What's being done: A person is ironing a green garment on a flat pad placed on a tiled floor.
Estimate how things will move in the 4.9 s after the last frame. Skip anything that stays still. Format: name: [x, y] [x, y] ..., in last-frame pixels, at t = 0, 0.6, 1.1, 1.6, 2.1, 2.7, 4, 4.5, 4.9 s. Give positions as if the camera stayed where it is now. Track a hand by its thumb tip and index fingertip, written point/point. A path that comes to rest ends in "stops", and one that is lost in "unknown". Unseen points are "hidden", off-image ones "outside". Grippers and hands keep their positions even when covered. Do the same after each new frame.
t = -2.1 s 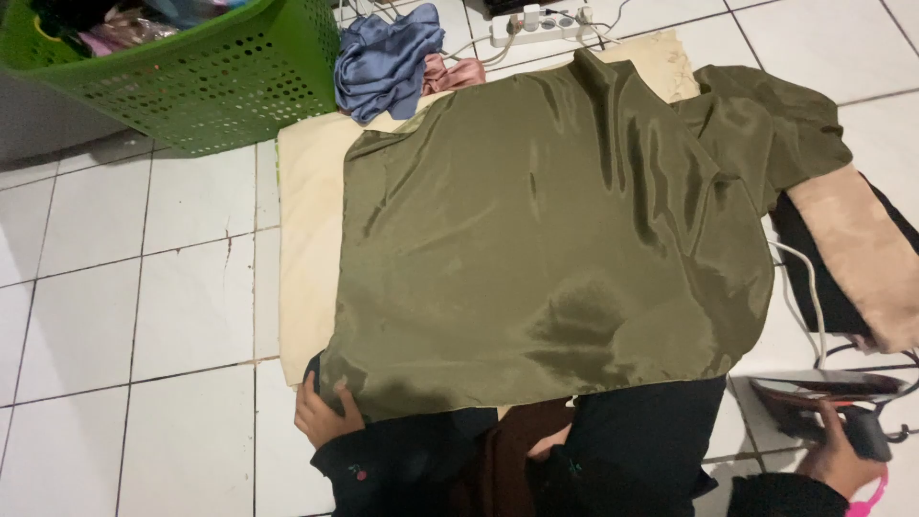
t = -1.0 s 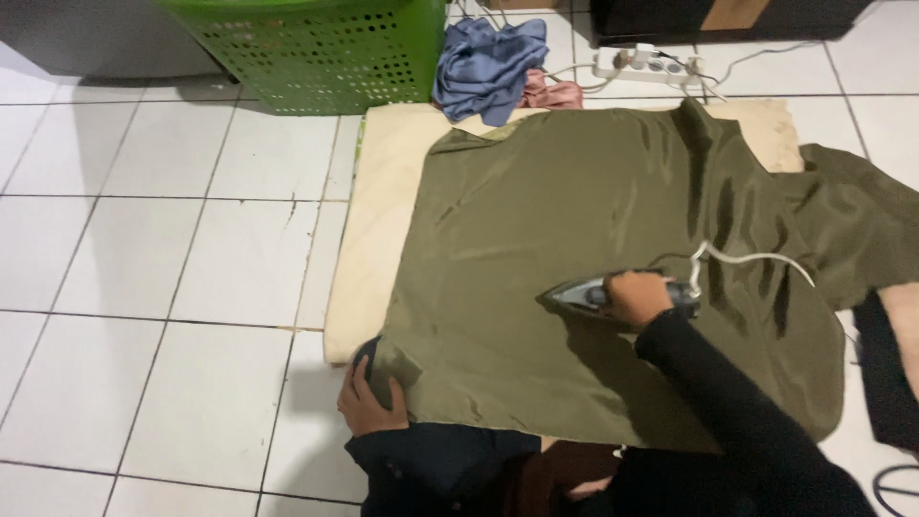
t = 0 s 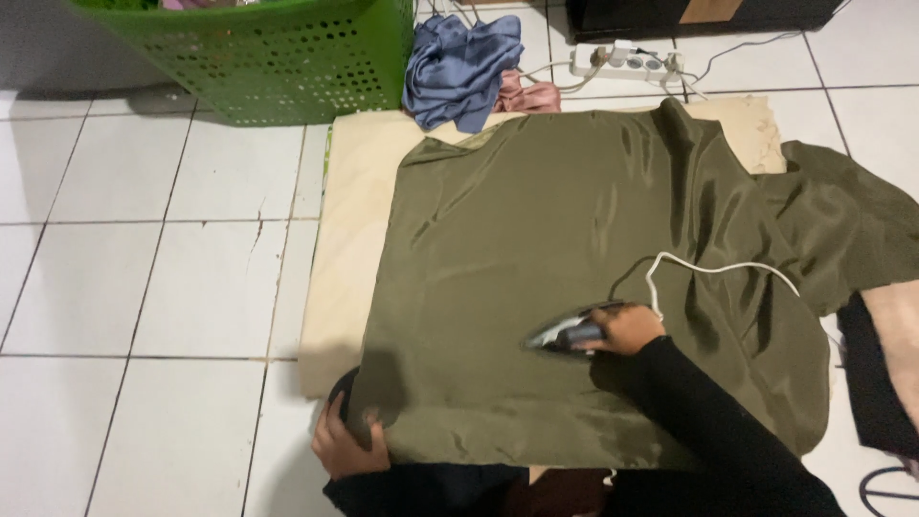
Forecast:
gray clothes iron with white cord: [589, 333] [615, 253] [574, 327] [568, 230] [546, 342] [517, 238] [472, 335] [429, 252] [465, 301]
right hand: [582, 344]/[599, 313] [597, 247]/[634, 265] [565, 339]/[591, 311] [555, 222]/[587, 241] [537, 354]/[561, 321] [503, 230]/[538, 244] [471, 340]/[486, 324] [416, 251]/[453, 250] [454, 305]/[486, 297]

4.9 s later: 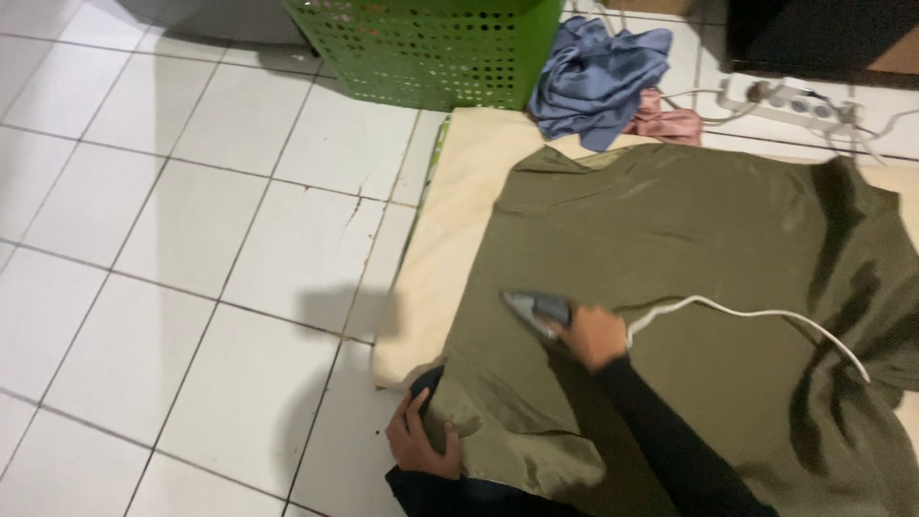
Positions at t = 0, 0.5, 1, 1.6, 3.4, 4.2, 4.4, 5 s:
gray clothes iron with white cord: [557, 320] [695, 346] [733, 341] [713, 302] [618, 268] [790, 295] [770, 291] [643, 397]
right hand: [546, 323]/[581, 320] [695, 351]/[733, 357] [731, 343]/[764, 367] [701, 306]/[746, 303] [611, 266]/[639, 263] [794, 277]/[816, 302] [785, 269]/[810, 283] [627, 405]/[672, 393]

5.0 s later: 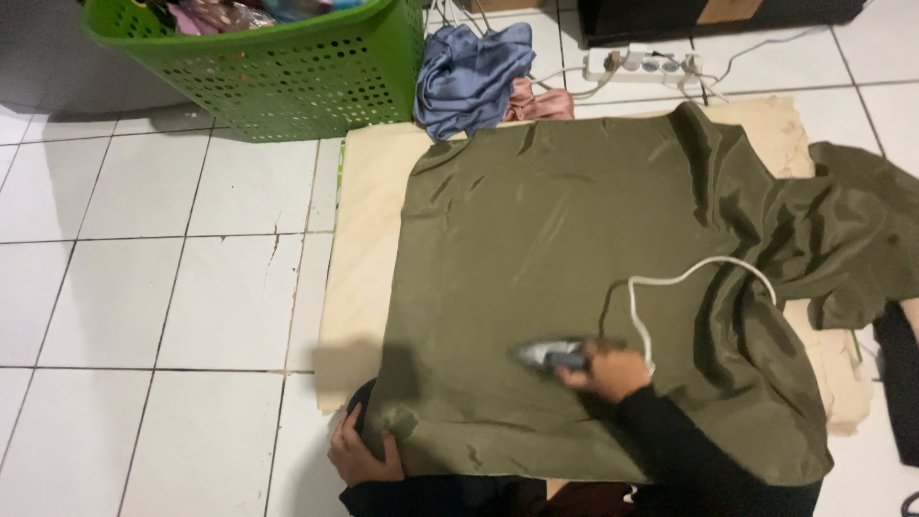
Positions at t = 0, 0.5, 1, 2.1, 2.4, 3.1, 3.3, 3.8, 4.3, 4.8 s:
gray clothes iron with white cord: [574, 360] [698, 263] [479, 314] [595, 222] [454, 235] [644, 209] [635, 204] [467, 201] [591, 191] [641, 254]
right hand: [561, 371]/[599, 351] [706, 236]/[724, 262] [461, 313]/[496, 298] [596, 199]/[612, 224] [439, 222]/[471, 228] [649, 182]/[672, 206] [638, 179]/[659, 205] [455, 183]/[483, 193] [589, 167]/[612, 190] [643, 230]/[662, 255]

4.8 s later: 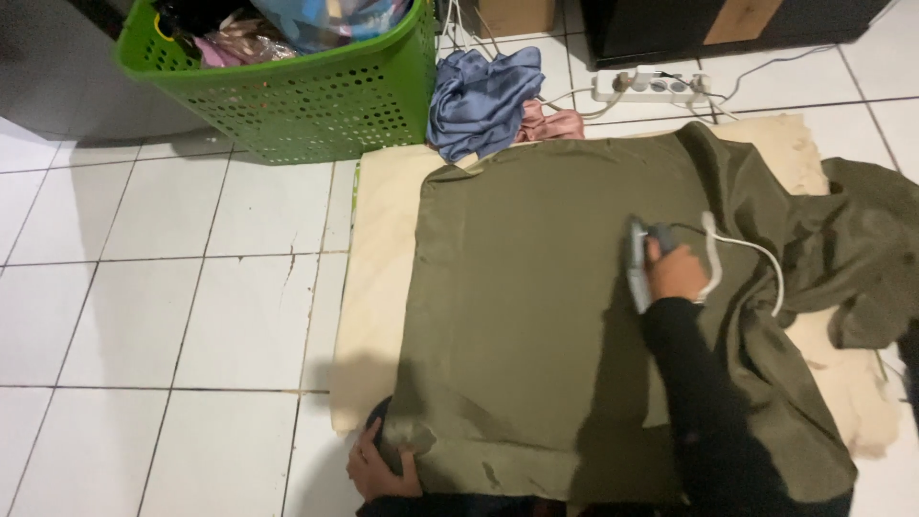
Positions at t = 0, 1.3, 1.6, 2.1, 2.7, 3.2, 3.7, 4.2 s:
gray clothes iron with white cord: [653, 264] [698, 336] [616, 363] [557, 354] [674, 337] [565, 377] [562, 290] [527, 384]
right hand: [654, 239]/[675, 265] [700, 317]/[726, 339] [606, 356]/[639, 360] [545, 348]/[580, 340] [670, 325]/[700, 339] [554, 388]/[577, 358] [551, 272]/[583, 284] [514, 395]/[534, 362]

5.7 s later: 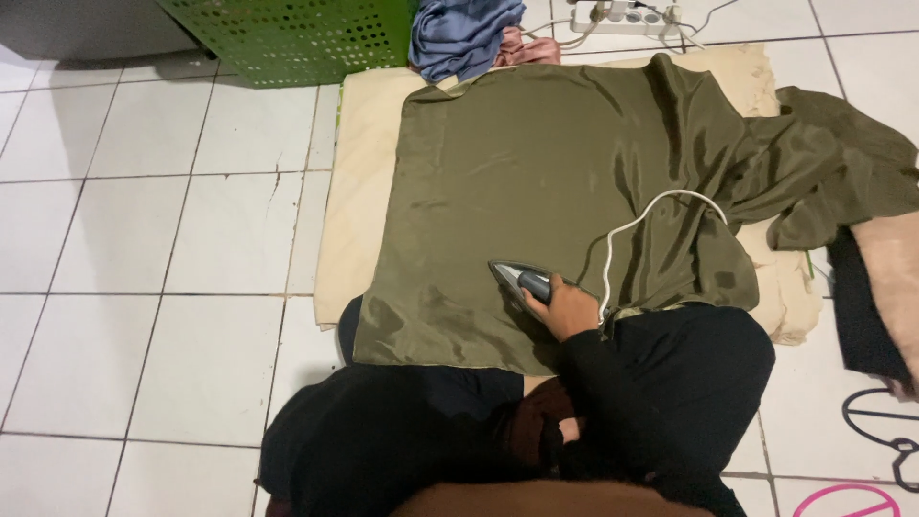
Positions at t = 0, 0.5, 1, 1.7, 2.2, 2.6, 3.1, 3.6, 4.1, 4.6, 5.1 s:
gray clothes iron with white cord: [534, 289] [531, 288] [542, 275] [611, 269] [506, 286] [604, 229] [655, 252] [507, 278] [622, 238] [634, 256] [515, 273]
right hand: [527, 292]/[557, 286] [525, 290]/[556, 285] [537, 266]/[566, 264] [614, 256]/[607, 227] [508, 288]/[488, 259] [610, 219]/[608, 193] [657, 240]/[662, 212] [508, 281]/[488, 253] [627, 223]/[627, 200] [634, 248]/[643, 218] [509, 272]/[499, 247]

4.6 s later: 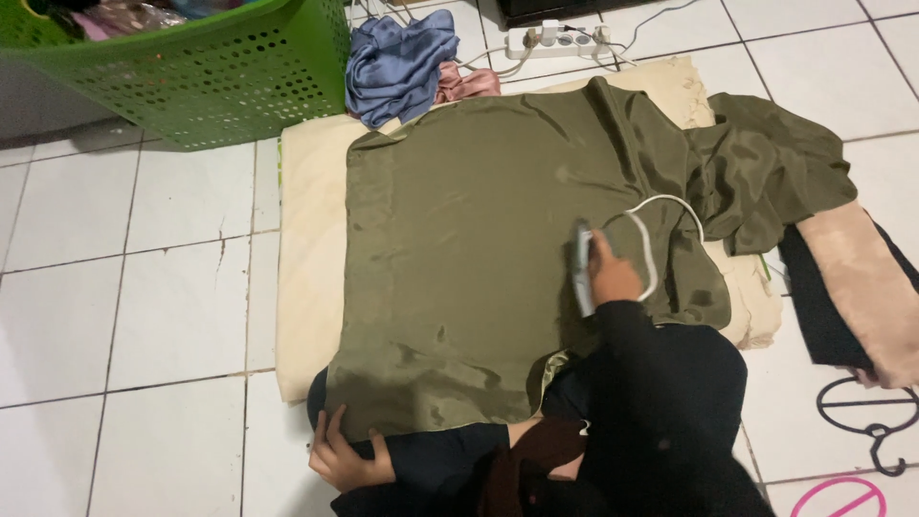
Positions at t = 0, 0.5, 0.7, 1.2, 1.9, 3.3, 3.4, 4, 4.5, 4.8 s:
gray clothes iron with white cord: [595, 269] [482, 302] [501, 286] [633, 267] [473, 321] [445, 286] [444, 290] [417, 283] [414, 311] [395, 286]
right hand: [594, 260]/[597, 231] [476, 302]/[462, 278] [502, 284]/[487, 259] [638, 249]/[642, 229] [475, 327]/[456, 304] [441, 284]/[425, 267] [442, 289]/[423, 271] [413, 279]/[396, 265] [411, 314]/[391, 310] [393, 286]/[373, 270]

